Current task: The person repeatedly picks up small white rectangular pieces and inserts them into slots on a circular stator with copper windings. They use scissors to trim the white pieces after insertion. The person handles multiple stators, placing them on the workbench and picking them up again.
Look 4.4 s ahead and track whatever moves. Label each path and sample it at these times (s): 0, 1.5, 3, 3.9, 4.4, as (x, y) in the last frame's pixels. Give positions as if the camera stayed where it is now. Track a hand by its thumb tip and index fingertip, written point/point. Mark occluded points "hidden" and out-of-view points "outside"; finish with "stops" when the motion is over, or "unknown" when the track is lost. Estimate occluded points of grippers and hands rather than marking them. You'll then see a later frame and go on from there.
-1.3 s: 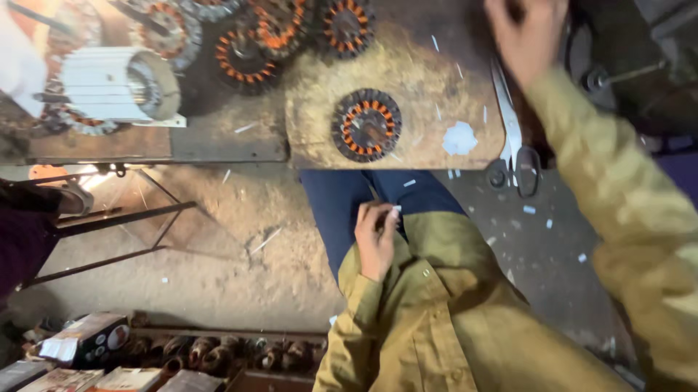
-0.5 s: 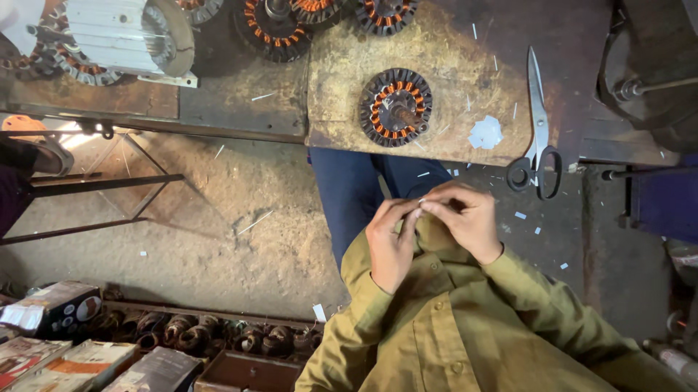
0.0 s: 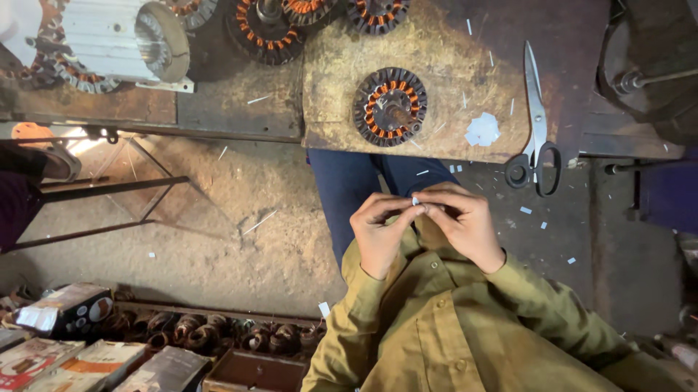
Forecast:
dark stator with copper windings and shaft: (389, 107) (403, 144) (406, 160) (412, 156) (413, 158)
small white insulation piece: (416, 200) (418, 152) hidden (415, 170) hidden
left hand: (419, 207)/(411, 199) (405, 160)/(392, 131) (421, 184)/(402, 145) (414, 170)/(397, 146) (404, 170)/(388, 152)
right hand: (427, 205)/(421, 195) (425, 154)/(428, 154) (413, 169)/(434, 150) (431, 160)/(455, 149) (435, 163)/(455, 156)

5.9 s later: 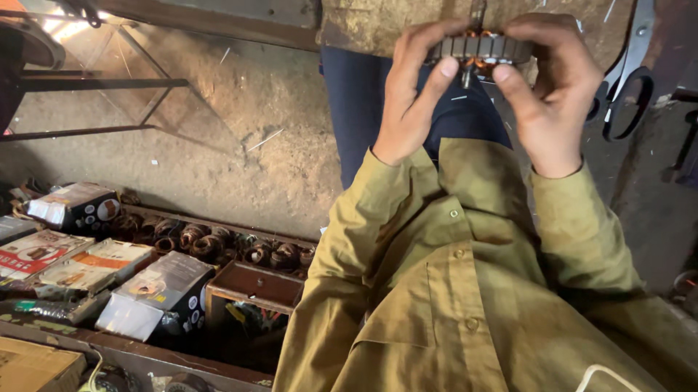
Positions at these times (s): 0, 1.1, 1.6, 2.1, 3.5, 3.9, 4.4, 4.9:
dark stator with copper windings and shaft: (477, 49) (476, 18) (482, 9) (476, 13) stops
large black-handled scissors: (639, 39) (639, 39) (639, 39) (639, 39) (599, 89) (542, 118) (504, 134) (605, 87)
small white insulation piece: hidden hidden hidden hidden (506, 93) (511, 89) (500, 84) (475, 100)
left hand: (454, 65)/(454, 30) (463, 17)/outside (474, 7)/outside (435, 44)/(404, 9) (499, 103)/(503, 93) (505, 98)/(509, 92) (494, 93)/(497, 87) (472, 108)/(473, 102)

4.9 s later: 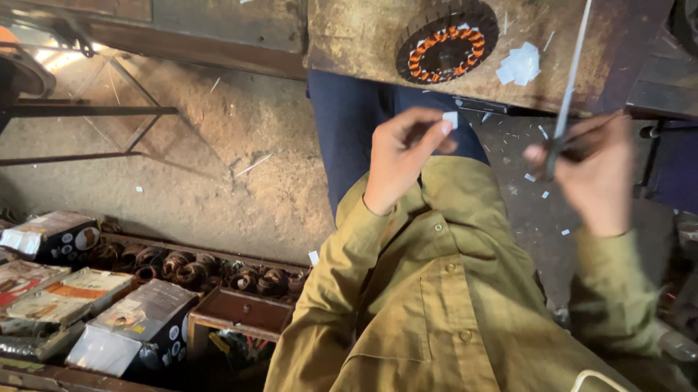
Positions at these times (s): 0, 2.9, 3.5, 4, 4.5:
dark stator with copper windings and shaft: (446, 44) (446, 44) (457, 34) (461, 69) (464, 70)
large black-handled scissors: (564, 107) hidden (600, 55) stops
small white insulation piece: (449, 120) hidden (483, 28) (475, 87) (477, 84)
left hand: (447, 126)/(448, 122) (457, 123)/(453, 117) (439, 34)/(434, 7) (453, 85)/(451, 60) (465, 91)/(457, 65)

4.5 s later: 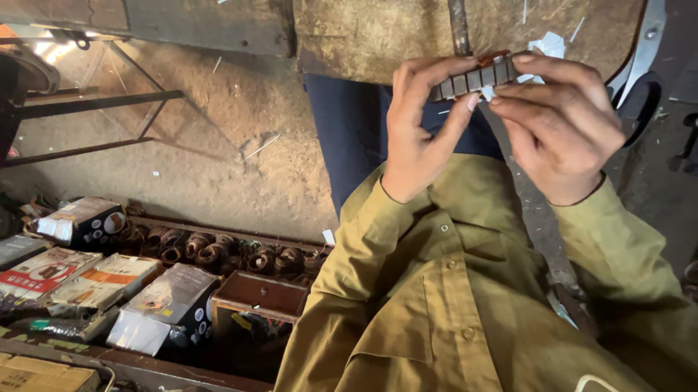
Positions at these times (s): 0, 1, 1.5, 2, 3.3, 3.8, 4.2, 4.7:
dark stator with copper windings and shaft: (472, 76) (463, 106) (465, 108) (460, 87) (458, 84) (458, 55) stops
left hand: (474, 98)/(464, 71) (480, 151)/(461, 98) (470, 134)/(451, 92) (456, 109)/(436, 83) (447, 106)/(429, 111) (439, 86)/(436, 87) (461, 127)/(440, 113) (480, 137)/(478, 123)
right hand: (498, 98)/(500, 99) (471, 131)/(501, 104) (473, 121)/(506, 95) (469, 105)/(503, 78) (470, 101)/(504, 79) (528, 71)/(565, 33) (503, 125)/(523, 94) (495, 133)/(504, 127)

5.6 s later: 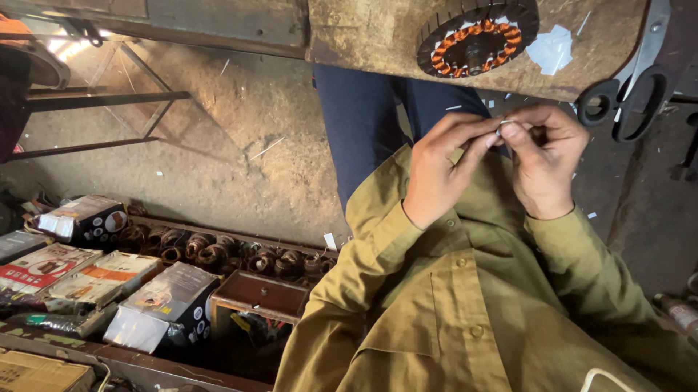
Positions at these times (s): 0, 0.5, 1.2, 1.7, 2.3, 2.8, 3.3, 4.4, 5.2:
dark stator with copper windings and shaft: (477, 37) (477, 37) (495, 47) (485, 73) (493, 71) (496, 70) (499, 69) (484, 101) (488, 94)
small white insulation piece: (502, 126) (485, 130) (524, 45) (502, 92) (506, 83) hidden hidden hidden hidden
left hand: (491, 139)/(493, 121) (483, 136)/(473, 129) (476, 52)/(479, 25) (477, 94)/(483, 61) (494, 93)/(490, 59) (499, 93)/(493, 61) (506, 93)/(497, 59) (492, 143)/(481, 97) (471, 139)/(478, 94)
right hand: (504, 126)/(510, 123) (490, 132)/(492, 126) (535, 46)/(543, 37) (510, 102)/(513, 100) (513, 87)/(516, 84) (522, 77)/(523, 79) (521, 87)/(548, 71) (496, 123)/(529, 107) (502, 38)/(490, 62)

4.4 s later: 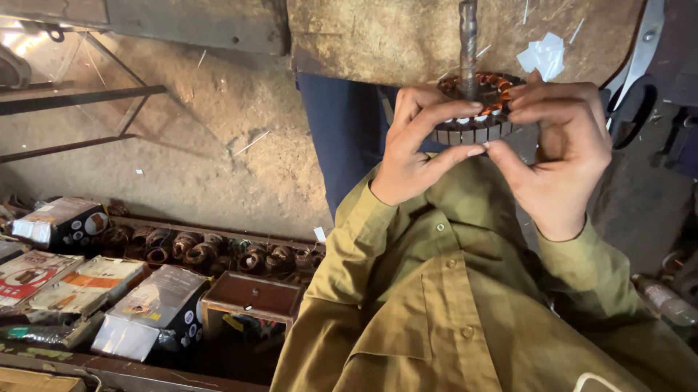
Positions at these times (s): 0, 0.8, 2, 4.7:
dark stator with copper windings and shaft: (474, 109) (478, 96) outside hidden
left hand: (482, 151)/(471, 106) (462, 148)/(469, 104) (392, 127)/(387, 122) (412, 123)/(398, 119)
right hand: (486, 132)/(520, 118) (492, 43)/(480, 66) outside unknown

